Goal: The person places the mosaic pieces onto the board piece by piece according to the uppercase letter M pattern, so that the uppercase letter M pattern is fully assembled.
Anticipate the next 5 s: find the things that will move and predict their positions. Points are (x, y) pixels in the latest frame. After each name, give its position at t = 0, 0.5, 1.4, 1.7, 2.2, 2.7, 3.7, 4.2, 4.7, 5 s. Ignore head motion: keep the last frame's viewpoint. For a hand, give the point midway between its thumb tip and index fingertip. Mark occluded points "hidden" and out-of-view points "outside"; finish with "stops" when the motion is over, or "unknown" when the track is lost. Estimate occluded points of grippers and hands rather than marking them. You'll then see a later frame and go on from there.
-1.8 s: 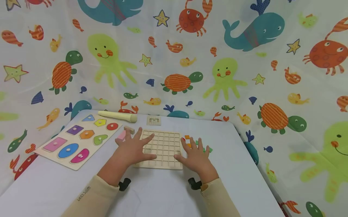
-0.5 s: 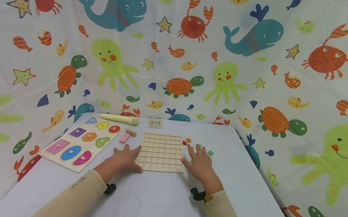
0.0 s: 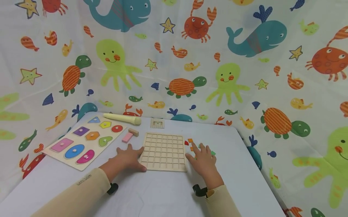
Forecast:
red quarter-circle mosaic piece: (186, 143) (186, 143) (186, 143) (186, 143) (186, 143) (186, 143) (187, 143) (187, 142) (181, 135) (178, 135)
right hand: (186, 150) (187, 146) (183, 143) (183, 144) (183, 145) (183, 145) (184, 144) (184, 144) (178, 135) (175, 137)

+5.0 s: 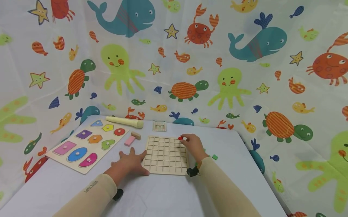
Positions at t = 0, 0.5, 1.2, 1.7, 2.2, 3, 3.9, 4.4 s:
red quarter-circle mosaic piece: (181, 138) (174, 141) (163, 145) (159, 147) (157, 147) stops
right hand: (177, 140) (171, 143) (160, 147) (155, 148) (152, 149) (152, 150) (152, 149) (155, 146)

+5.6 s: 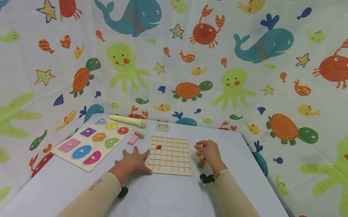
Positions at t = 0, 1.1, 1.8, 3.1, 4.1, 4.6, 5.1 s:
green square mosaic piece: (206, 151) (206, 151) (205, 151) (196, 143) (176, 145) (167, 147) (165, 148)
right hand: (193, 146) (205, 153) (203, 153) (193, 146) (173, 148) (165, 150) (161, 151)

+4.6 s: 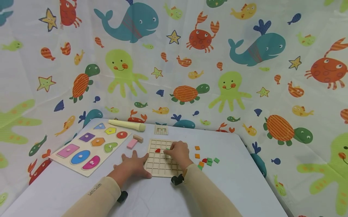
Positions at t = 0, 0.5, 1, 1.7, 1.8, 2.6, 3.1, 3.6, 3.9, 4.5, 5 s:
right hand: (164, 153) (160, 154) (160, 153) (159, 153) (159, 153) (161, 154) (162, 153) (161, 148) (163, 149) (177, 149) (191, 150)

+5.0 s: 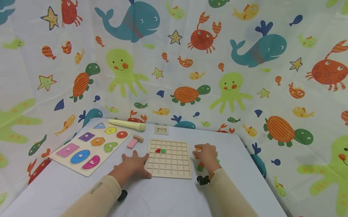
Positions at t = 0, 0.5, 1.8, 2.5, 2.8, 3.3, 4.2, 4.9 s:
orange square mosaic piece: (198, 156) (198, 156) (196, 155) (187, 151) (184, 150) (175, 151) (171, 153) (169, 152)
right hand: (191, 150) (195, 158) (193, 159) (185, 155) (181, 154) (172, 154) (165, 157) (165, 156)

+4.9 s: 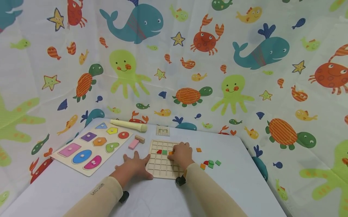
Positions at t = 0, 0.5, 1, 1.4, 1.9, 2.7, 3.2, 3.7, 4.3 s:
right hand: (167, 157) (166, 154) (166, 155) (166, 155) (166, 155) (167, 155) (167, 154) (166, 153) (175, 151)

